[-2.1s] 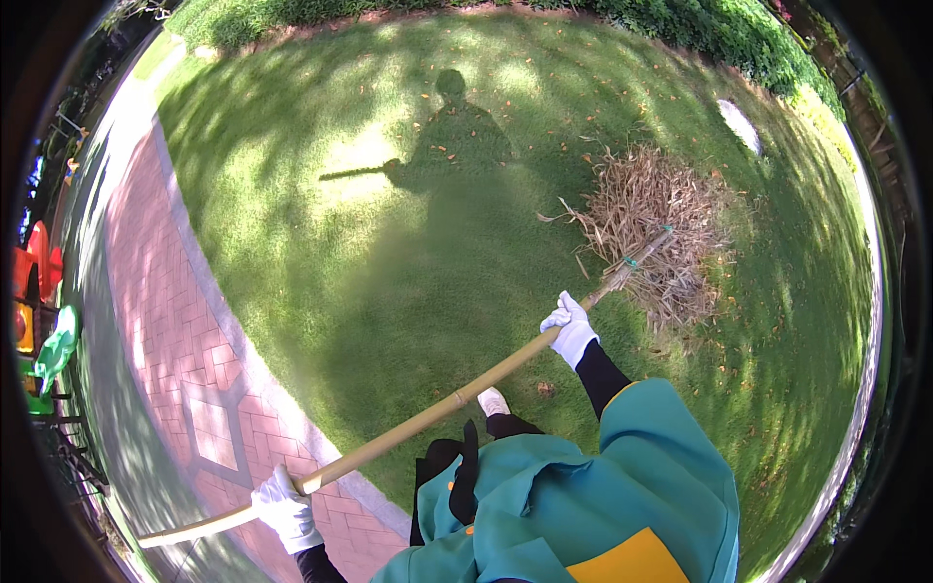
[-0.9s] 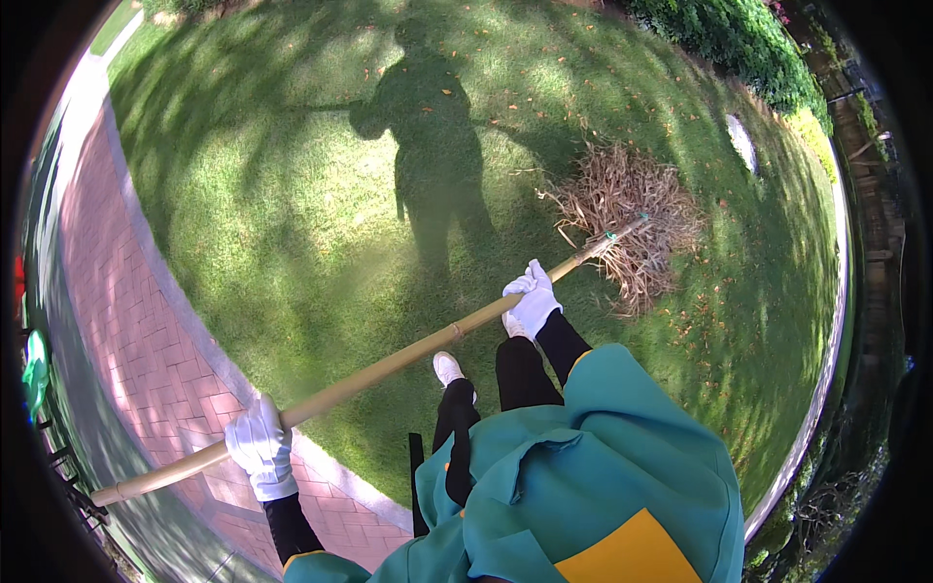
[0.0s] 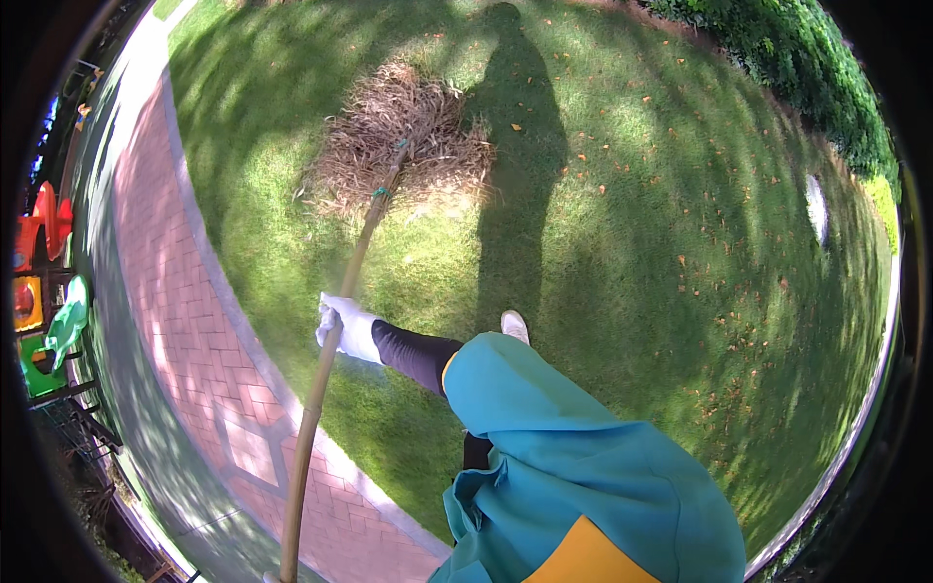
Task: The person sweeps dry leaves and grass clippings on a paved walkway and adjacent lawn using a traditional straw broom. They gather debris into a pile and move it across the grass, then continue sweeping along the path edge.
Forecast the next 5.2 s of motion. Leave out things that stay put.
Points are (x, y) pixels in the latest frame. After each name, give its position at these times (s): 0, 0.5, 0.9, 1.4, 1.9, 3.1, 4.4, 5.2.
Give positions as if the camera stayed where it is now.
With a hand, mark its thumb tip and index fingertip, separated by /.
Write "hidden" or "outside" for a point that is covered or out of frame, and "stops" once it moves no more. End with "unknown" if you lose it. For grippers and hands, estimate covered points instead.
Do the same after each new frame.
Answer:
straw broom with bamboo handle: (380, 192) (687, 256) (753, 280) (531, 99) (390, 54) (629, 28) (783, 86) outside
left hand: (286, 580)/outside (347, 313)/(342, 318) (349, 246)/(348, 248) (224, 423)/(219, 419) (176, 418)/(179, 426) (221, 116)/(226, 90) outside outside
right hand: (324, 294)/(331, 310) (609, 265)/(599, 274) (693, 275)/(686, 287) (457, 159)/(462, 169) (334, 122)/(338, 131) (566, 59)/(565, 62) (732, 109)/(730, 109) outside

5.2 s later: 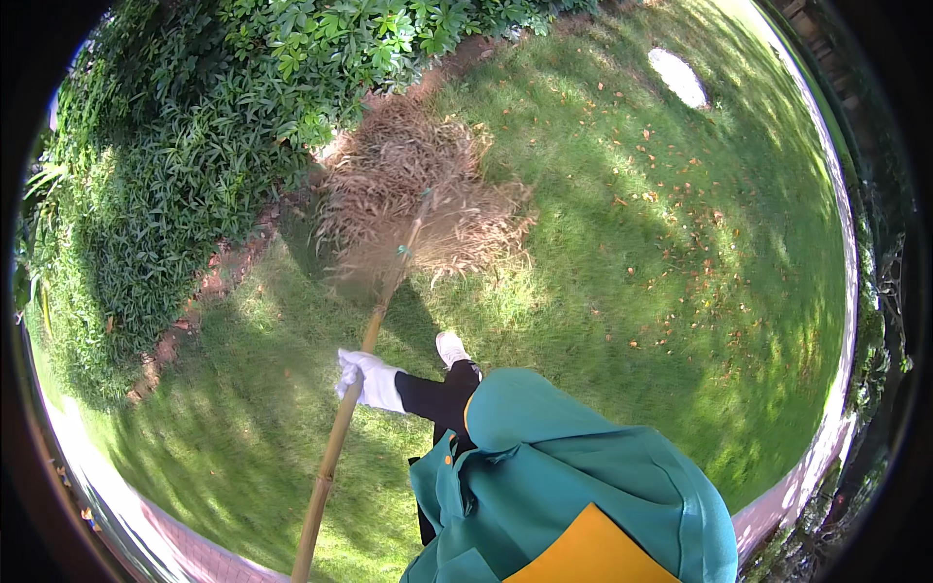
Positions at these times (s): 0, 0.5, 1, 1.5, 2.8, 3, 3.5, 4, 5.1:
straw broom with bamboo handle: (404, 249) (615, 145) (562, 119) (756, 174) (787, 285) (800, 313) (681, 397) (722, 402) (703, 483)
left hand: outside (270, 428)/(267, 427) (238, 467)/(236, 475) (540, 192)/(551, 180) (682, 392)/(686, 386) (666, 453)/(673, 439) outside outside outside
right hand: (344, 348)/(349, 361) (513, 206)/(515, 221) (477, 169)/(482, 184) (686, 183)/(683, 189) (738, 298)/(736, 304) (760, 314)/(757, 320) (664, 447)/(668, 458) (704, 437)/(703, 445) (685, 530)/(682, 534)

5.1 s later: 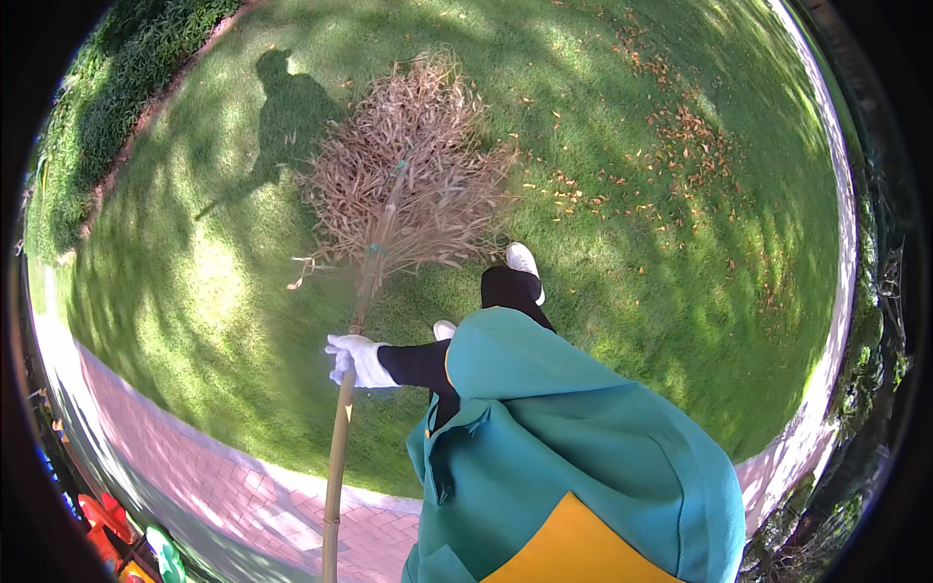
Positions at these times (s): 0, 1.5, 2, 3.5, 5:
straw broom with bamboo handle: (375, 248) (454, 169) (356, 158) outside outside
left hand: outside outside outside (265, 51)/(263, 45) outside
right hand: (330, 337)/(331, 350) (422, 269)/(418, 286) (310, 258)/(314, 269) (503, 18)/(503, 22) outside

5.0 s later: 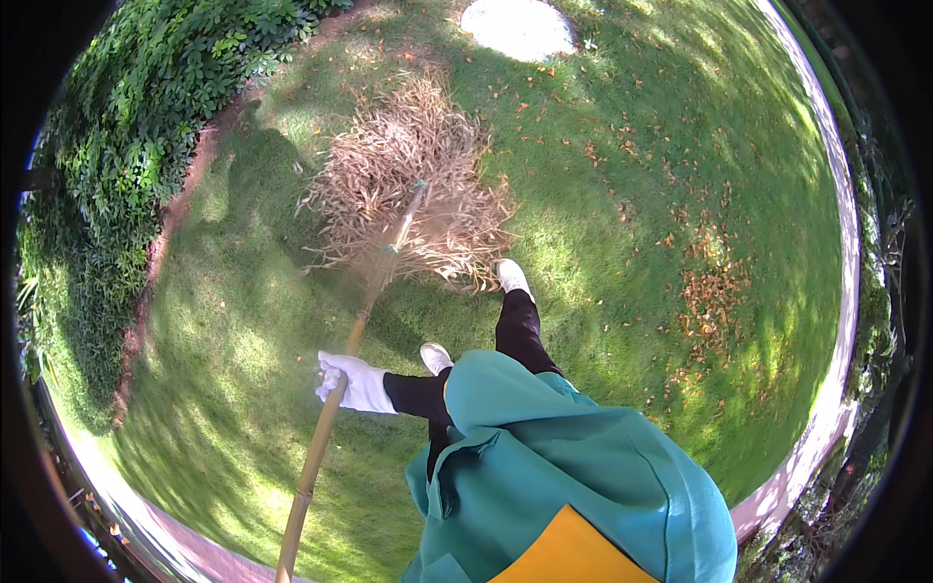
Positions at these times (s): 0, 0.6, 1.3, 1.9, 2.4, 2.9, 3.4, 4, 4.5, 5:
straw broom with bamboo handle: (392, 248) (717, 160) (418, 98) (237, 185) outside outside (347, 125) (688, 76) (640, 41) (472, 7)
left hand: outside (449, 205)/(454, 209) (249, 531)/(241, 530) outside (254, 151)/(254, 158) (208, 308)/(193, 278) (228, 564)/(224, 573) (473, 98)/(477, 85) (272, 182)/(264, 151) unknown
right hand: (321, 352)/(327, 365) (653, 181)/(654, 191) (368, 191)/(372, 203) (238, 287)/(244, 295) (356, 44)/(357, 52) (394, 43)/(395, 51) (282, 215)/(284, 227) (617, 100)/(613, 105) (583, 68)/(582, 79) (396, 47)/(397, 51)

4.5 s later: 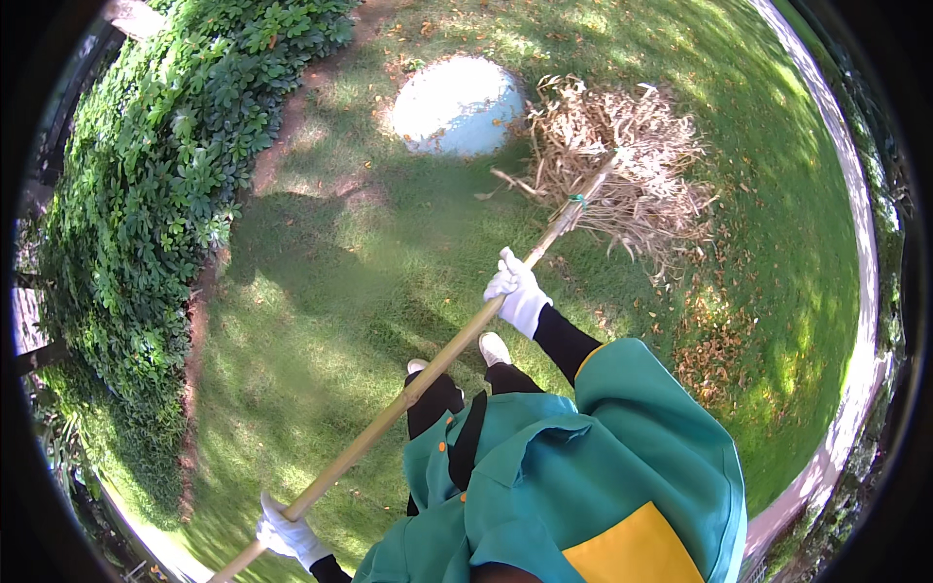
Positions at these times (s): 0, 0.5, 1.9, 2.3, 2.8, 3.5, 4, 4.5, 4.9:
straw broom with bamboo handle: (577, 200) (359, 217) (469, 84) (592, 37) (487, 169) (675, 40) (529, 44) (352, 128) (469, 27)
left hand: (275, 504)/(259, 495) (164, 558)/(161, 561) (254, 382)/(254, 379) (336, 288)/(327, 279) (269, 553)/(265, 555) (488, 153)/(483, 151) (361, 408)/(353, 406) (497, 505)/(495, 511) (390, 286)/(385, 286)
right hand: (511, 247)/(510, 269) (305, 292)/(307, 302) (412, 150)/(414, 158) (528, 106)/(530, 114) (410, 248)/(416, 256) (618, 90)/(619, 98) (494, 104)/(500, 113) (362, 203)/(372, 208) (448, 74)/(452, 83)

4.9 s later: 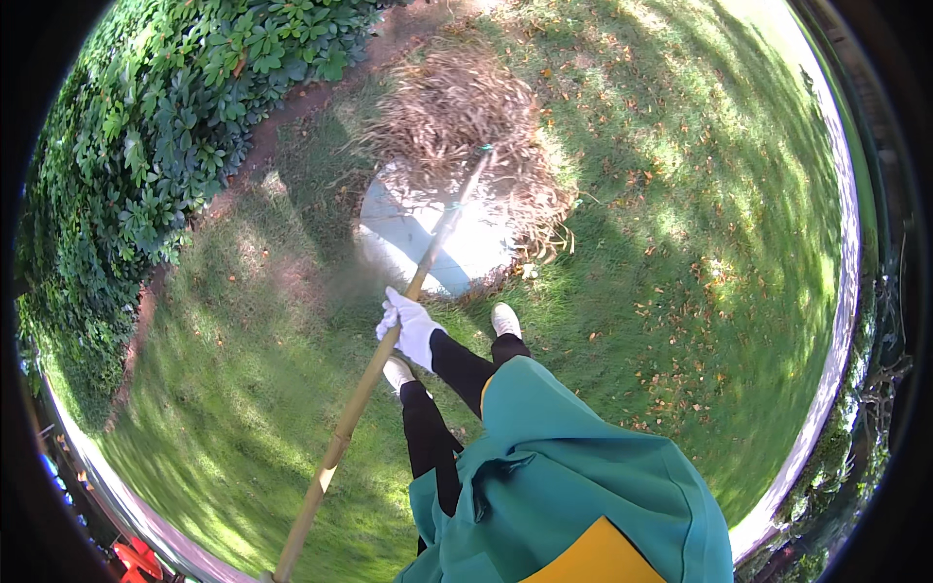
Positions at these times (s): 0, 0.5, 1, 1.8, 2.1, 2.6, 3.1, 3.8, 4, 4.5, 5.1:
straw broom with bamboo handle: (456, 207) (713, 268) (495, 167) (484, 41) (526, 47) (286, 268) (608, 198) (533, 293) (379, 324) (524, 350) (634, 556)
left hand: (274, 573)/(271, 577) (354, 349)/(354, 327) outside (207, 390)/(201, 389) (206, 453)/(200, 452) outside (190, 460)/(191, 479) (193, 493)/(190, 493) (190, 574)/(185, 574) (191, 494)/(189, 495) (473, 407)/(481, 400)
right hand: (391, 286)/(391, 305) (647, 263)/(644, 276) (402, 276)/(405, 294) (373, 124)/(372, 143) (427, 129)/(432, 149) (251, 414)/(261, 429) (528, 234)/(525, 253) (460, 309)/(454, 330) (293, 392)/(297, 409) (443, 366)/(432, 373) (600, 502)/(594, 488)

